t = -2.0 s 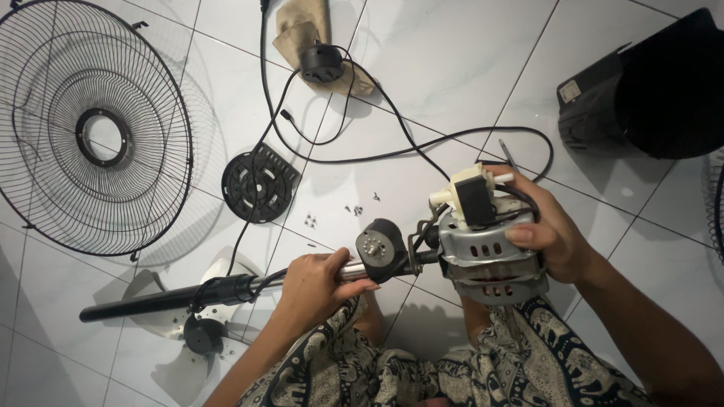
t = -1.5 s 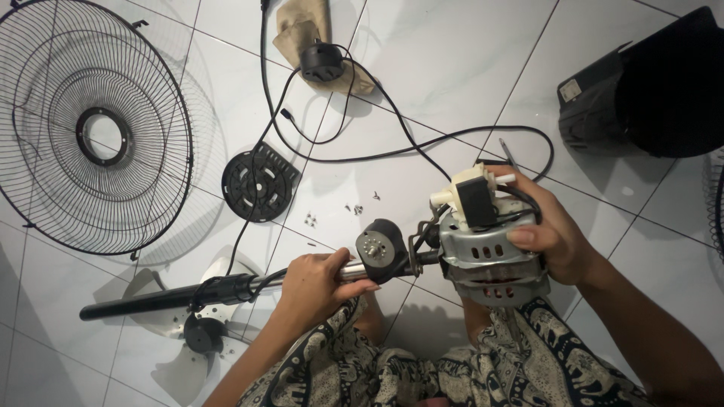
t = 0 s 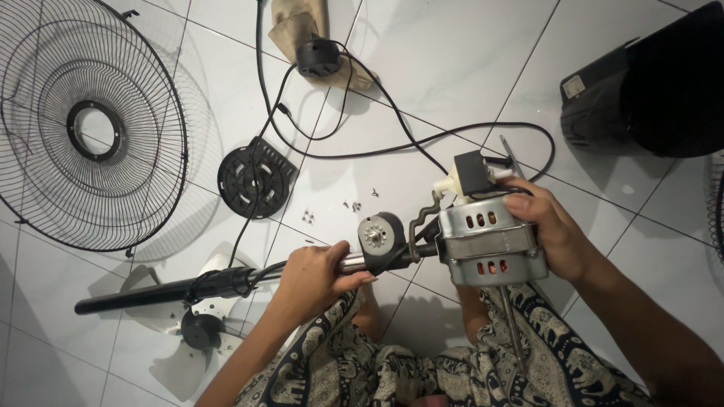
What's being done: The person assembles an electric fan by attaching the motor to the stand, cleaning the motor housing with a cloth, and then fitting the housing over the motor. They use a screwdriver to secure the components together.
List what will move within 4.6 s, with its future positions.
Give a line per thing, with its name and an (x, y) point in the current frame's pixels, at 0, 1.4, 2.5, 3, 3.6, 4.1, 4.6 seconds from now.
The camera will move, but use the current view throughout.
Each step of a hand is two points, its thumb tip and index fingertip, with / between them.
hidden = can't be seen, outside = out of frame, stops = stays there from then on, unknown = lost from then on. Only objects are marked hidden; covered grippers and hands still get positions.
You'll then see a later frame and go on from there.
fan motor on black and chrome pole: (381, 245) (376, 223) (378, 184) (365, 190) (326, 221) (335, 210) (342, 189)
left hand: (374, 281)/(339, 270) (371, 258)/(341, 250) (376, 210)/(342, 210) (360, 209)/(327, 206) (321, 236)/(288, 216) (329, 227)/(300, 210) (335, 208)/(309, 206)
right hand: (511, 198)/(479, 201) (496, 183)/(462, 160) (448, 134)/(465, 126) (427, 168)/(457, 156) (422, 256)/(498, 196) (423, 227)/(443, 184) (403, 172)/(417, 144)

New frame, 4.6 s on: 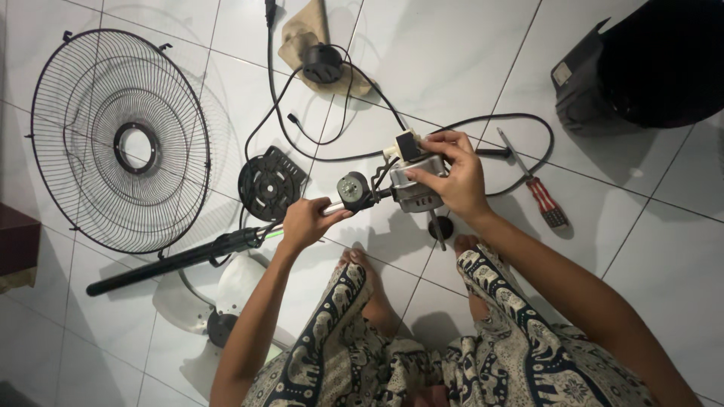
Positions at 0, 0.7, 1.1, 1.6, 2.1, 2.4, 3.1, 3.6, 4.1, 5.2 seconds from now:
fan motor on black and chrome pole: (355, 194) (360, 198) (363, 194) (364, 193) (361, 192) (362, 190) (359, 184) (355, 186) (355, 187) (349, 180)
left hand: (350, 215)/(327, 215) (354, 215)/(337, 211) (355, 214)/(338, 209) (357, 214)/(339, 208) (357, 212)/(338, 208) (357, 199)/(344, 187) (358, 194)/(343, 170) (355, 190)/(342, 168) (355, 206)/(339, 180) (342, 201)/(337, 198)
right hand: (409, 173)/(420, 147) (409, 176)/(421, 159) (423, 183)/(436, 153) (433, 185)/(434, 161) (431, 166)/(431, 160) (413, 164)/(424, 154) (420, 160)/(418, 144) (425, 153)/(421, 150) (462, 146)/(471, 163) (552, 113)/(576, 87)

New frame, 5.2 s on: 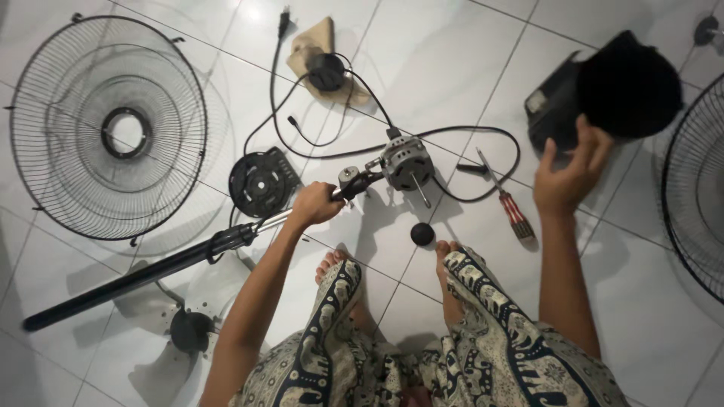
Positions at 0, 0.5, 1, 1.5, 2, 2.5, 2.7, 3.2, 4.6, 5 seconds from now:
fan motor on black and chrome pole: (353, 184) (336, 169) (347, 192) stops
black plastic motor housing: (603, 99) (605, 59) (408, 68) (403, 75) (424, 67) (528, 99) (513, 121) stops
beige cloth: (315, 47) (315, 47) (303, 54) outside (533, 95) (497, 75) (485, 102) (496, 94) (554, 119) (597, 128)
left hand: (341, 205)/(335, 201) (330, 191)/(320, 181) (290, 60)/(281, 69) outside (462, 100)/(450, 100) (472, 57)/(491, 72) (459, 70)/(479, 87) (464, 89)/(473, 101) (504, 104)/(488, 109) (499, 106)/(486, 107)
right hand: (550, 148)/(574, 128) (596, 98)/(629, 90) (425, 119)/(430, 106) (466, 107)/(493, 35) (570, 104)/(548, 84) (475, 114)/(490, 82) (469, 131)/(480, 104) (506, 106)/(511, 88) (528, 146)/(538, 131) (601, 127)/(610, 127)

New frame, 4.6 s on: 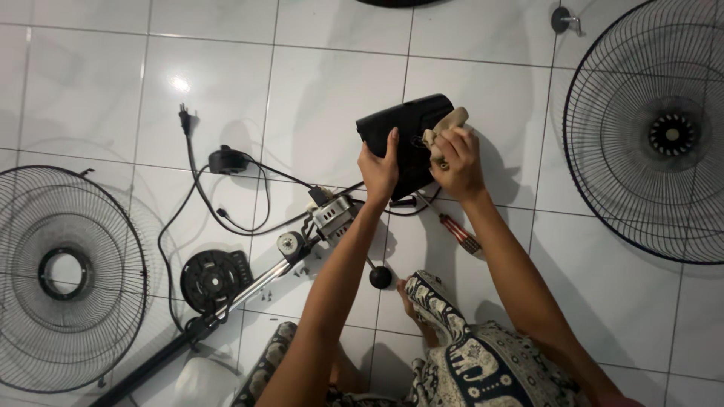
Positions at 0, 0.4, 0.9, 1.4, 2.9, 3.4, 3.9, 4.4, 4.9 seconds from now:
beige cloth: (446, 128) (487, 122) (433, 128) (479, 114) (437, 147) (449, 135) (457, 128) (459, 128) (441, 156)
left hand: (394, 130)/(388, 136) (392, 132)/(385, 135) (392, 133)/(385, 136) (394, 134)/(385, 134) (389, 137)/(383, 141) (390, 138)/(383, 139) (392, 140)/(385, 143) (400, 151)/(391, 151) (402, 155)/(390, 150)
right hand: (436, 157)/(436, 142) (487, 122)/(495, 119) (422, 146)/(425, 129) (474, 109)/(481, 109) (429, 161)/(435, 148) (443, 146)/(444, 134) (448, 136)/(457, 126) (460, 133)/(463, 123) (441, 163)/(441, 149)

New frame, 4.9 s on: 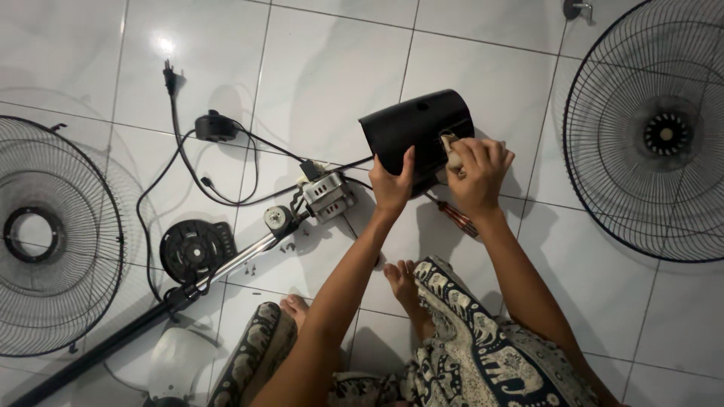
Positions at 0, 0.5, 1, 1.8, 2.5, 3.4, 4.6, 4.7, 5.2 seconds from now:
black plastic motor housing: (416, 137) (419, 136) (427, 140) (430, 138) (435, 141) (435, 139) (424, 140) (424, 138) (425, 130)
beige cloth: (452, 153) (445, 162) (481, 154) (482, 152) (492, 155) (443, 174) (487, 140) (474, 139) (455, 140)
left hand: (412, 149)/(399, 143) (415, 153)/(401, 147) (424, 160)/(411, 153) (428, 164)/(412, 159) (431, 168)/(416, 159) (430, 161)/(414, 150) (415, 127)/(406, 128) (415, 125)/(405, 125) (417, 124)/(407, 123)
right hand: (452, 159)/(452, 145) (442, 173)/(441, 158) (476, 158)/(480, 146) (488, 157)/(485, 151) (486, 155)/(489, 144) (445, 182)/(446, 167) (491, 143)/(494, 134) (471, 143)/(475, 135) (465, 151)/(461, 134)

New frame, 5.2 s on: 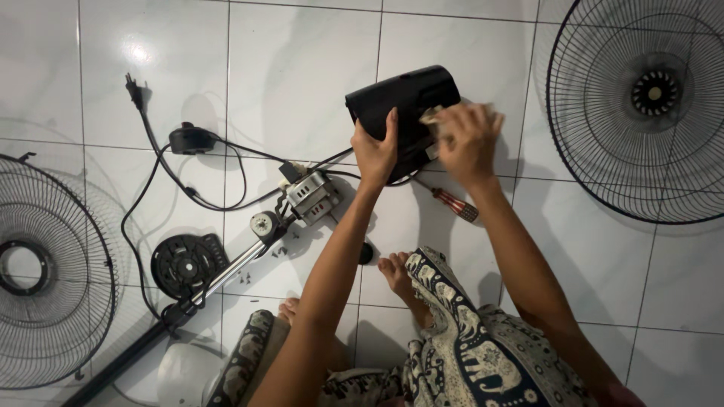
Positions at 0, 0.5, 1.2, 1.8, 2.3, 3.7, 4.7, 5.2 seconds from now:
black plastic motor housing: (403, 116) (397, 123) (406, 124) (391, 100) (400, 90) (409, 148) (402, 126) (399, 135)
beige cloth: (436, 124) (443, 123) (482, 124) (464, 82) (360, 86) (438, 158) (407, 141) (458, 151)
left hand: (393, 112)/(384, 111) (388, 115)/(377, 116) (399, 128)/(386, 119) (360, 122)/(344, 106) (356, 127)/(355, 116) (385, 134)/(366, 142) (379, 131)/(374, 133) (375, 129)/(371, 134)
right hand: (447, 134)/(440, 117) (449, 124)/(444, 114) (496, 111)/(497, 109) (481, 74)/(483, 59) (359, 112)/(338, 101) (452, 167)/(450, 148) (412, 153)/(410, 139) (468, 157)/(466, 146)

